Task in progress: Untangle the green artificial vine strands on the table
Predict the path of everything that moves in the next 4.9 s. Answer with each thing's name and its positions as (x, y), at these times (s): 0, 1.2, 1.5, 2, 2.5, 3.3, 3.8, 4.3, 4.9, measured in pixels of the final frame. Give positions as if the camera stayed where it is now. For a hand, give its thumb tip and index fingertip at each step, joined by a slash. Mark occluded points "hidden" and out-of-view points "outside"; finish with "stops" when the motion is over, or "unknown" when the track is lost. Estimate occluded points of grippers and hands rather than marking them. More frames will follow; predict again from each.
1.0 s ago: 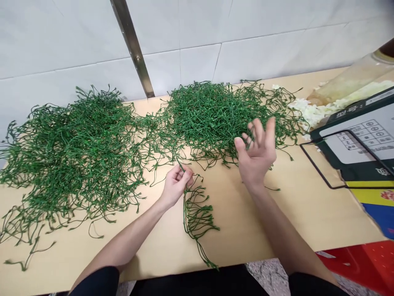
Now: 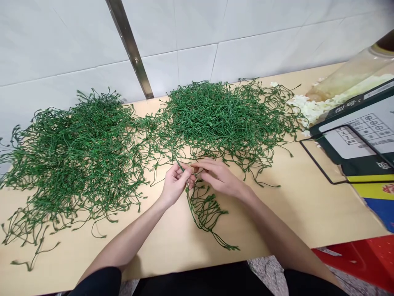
green artificial vine bunch: (202, 207) (188, 219) (182, 222) (194, 220) (195, 212) (196, 182) (196, 185) (196, 191) (190, 192)
left hand: (192, 168)/(189, 171) (197, 179)/(192, 196) (199, 186)/(183, 210) (177, 162)/(172, 189) (180, 157)/(185, 177) (194, 172)/(191, 169) (198, 179)/(188, 169) (200, 181)/(193, 172) (199, 175)/(193, 175)
right hand: (200, 172)/(187, 168) (193, 193)/(208, 193) (190, 192)/(205, 197) (207, 165)/(213, 186) (238, 136)/(245, 118) (200, 176)/(202, 176) (204, 180)/(205, 182) (200, 192)/(203, 186) (201, 182)/(203, 180)

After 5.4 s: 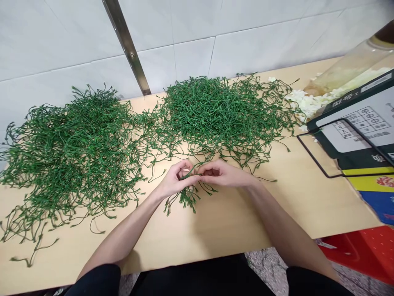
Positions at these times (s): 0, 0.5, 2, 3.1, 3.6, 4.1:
green artificial vine bunch: (187, 191) (183, 193) (178, 196) (182, 188) (182, 192) (185, 194)
left hand: (201, 180)/(192, 175) (196, 183)/(190, 177) (198, 183)/(185, 176) (193, 167)/(187, 164) (198, 178)/(188, 167) (202, 196)/(195, 170)
right hand: (197, 181)/(197, 184) (196, 181)/(200, 189) (194, 188)/(200, 186) (238, 133)/(238, 129) (191, 172)/(191, 175) (193, 180)/(196, 181)

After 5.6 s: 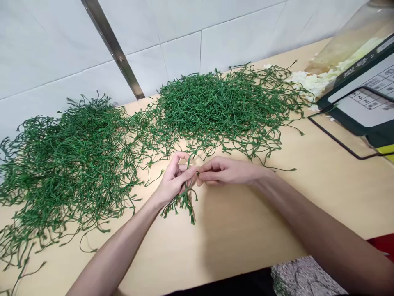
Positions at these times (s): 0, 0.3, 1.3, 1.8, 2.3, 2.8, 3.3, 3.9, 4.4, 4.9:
green artificial vine bunch: (182, 196) (181, 196) (179, 189) (184, 182) (187, 179) (182, 185) (181, 188) (180, 194) (176, 198) (176, 196)
left hand: (197, 167)/(188, 163) (198, 167)/(197, 178) (197, 172)/(177, 182) (185, 161)/(189, 163) (194, 164)/(188, 159) (193, 161)/(190, 166) (199, 170)/(195, 173) (203, 180)/(194, 183) (199, 172)/(195, 197) (202, 190)/(181, 189)
right hand: (197, 179)/(201, 189) (196, 173)/(207, 187) (191, 171)/(223, 162) (236, 118)/(237, 109) (191, 169)/(197, 171) (196, 169)/(199, 170) (199, 182)/(201, 174) (200, 183)/(202, 186) (198, 161)/(213, 179) (191, 194)/(208, 180)

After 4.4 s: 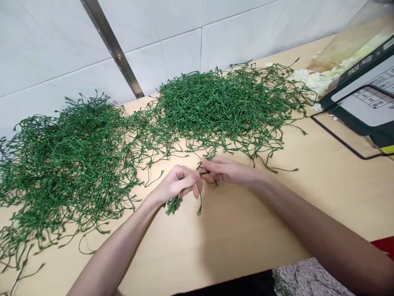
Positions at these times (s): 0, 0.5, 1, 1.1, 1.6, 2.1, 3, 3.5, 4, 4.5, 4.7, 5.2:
green artificial vine bunch: (176, 199) (176, 197) (177, 197) (177, 197) (173, 186) (179, 183) (183, 187) (185, 189) (185, 191) (177, 196) (175, 198) (174, 198)
left hand: (200, 172)/(196, 197) (204, 191)/(182, 189) (208, 195)/(178, 185) (208, 193)/(178, 185) (200, 180)/(170, 181) (182, 159)/(187, 177) (190, 159)/(185, 179) (194, 163)/(188, 180) (194, 161)/(198, 184) (201, 180)/(186, 189) (205, 191)/(183, 189) (207, 200)/(178, 189)
right hand: (199, 161)/(214, 179) (192, 195)/(209, 180) (191, 202)/(214, 179) (189, 201)/(214, 179) (194, 176)/(232, 164) (231, 123)/(231, 111) (187, 184)/(192, 177) (191, 175)/(192, 172) (191, 170)/(196, 183) (195, 190)/(207, 186) (194, 197)/(194, 192) (192, 208)/(201, 190)

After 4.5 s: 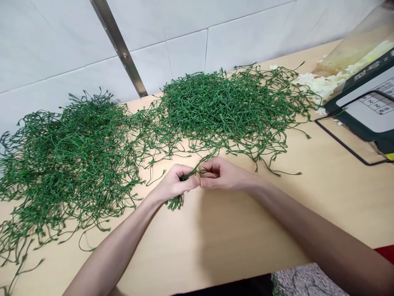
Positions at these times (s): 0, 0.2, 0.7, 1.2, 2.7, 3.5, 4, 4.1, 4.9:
green artificial vine bunch: (179, 196) (177, 198) (176, 198) (181, 195) (188, 181) (188, 186) (188, 187) (187, 187) (182, 194)
left hand: (203, 181)/(187, 190) (207, 192)/(185, 189) (209, 201)/(179, 189) (211, 196)/(179, 190) (189, 159)/(195, 157) (203, 166)/(203, 162) (201, 169)/(198, 160) (201, 169)/(195, 161) (205, 177)/(197, 184)
right hand: (197, 191)/(209, 187) (196, 198)/(195, 193) (194, 209)/(203, 191) (194, 176)/(228, 165) (228, 128)/(258, 96) (197, 180)/(201, 173) (199, 179)/(199, 171) (201, 181)/(197, 174) (200, 173)/(203, 172)

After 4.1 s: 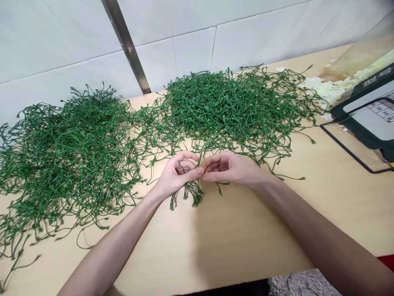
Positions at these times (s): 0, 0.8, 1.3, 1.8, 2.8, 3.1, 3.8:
green artificial vine bunch: (190, 188) (185, 195) (184, 197) (182, 197) (178, 198) (176, 198) (177, 202)
left hand: (205, 170)/(198, 162) (208, 178)/(199, 185) (215, 188)/(197, 181) (207, 177)/(201, 178) (208, 190)/(190, 190) (205, 183)/(196, 190) (213, 211)/(181, 185)
right hand: (204, 182)/(201, 175) (204, 174)/(207, 173) (201, 180)/(207, 174) (200, 174)/(206, 170) (202, 190)/(211, 189) (201, 188)/(212, 188) unknown

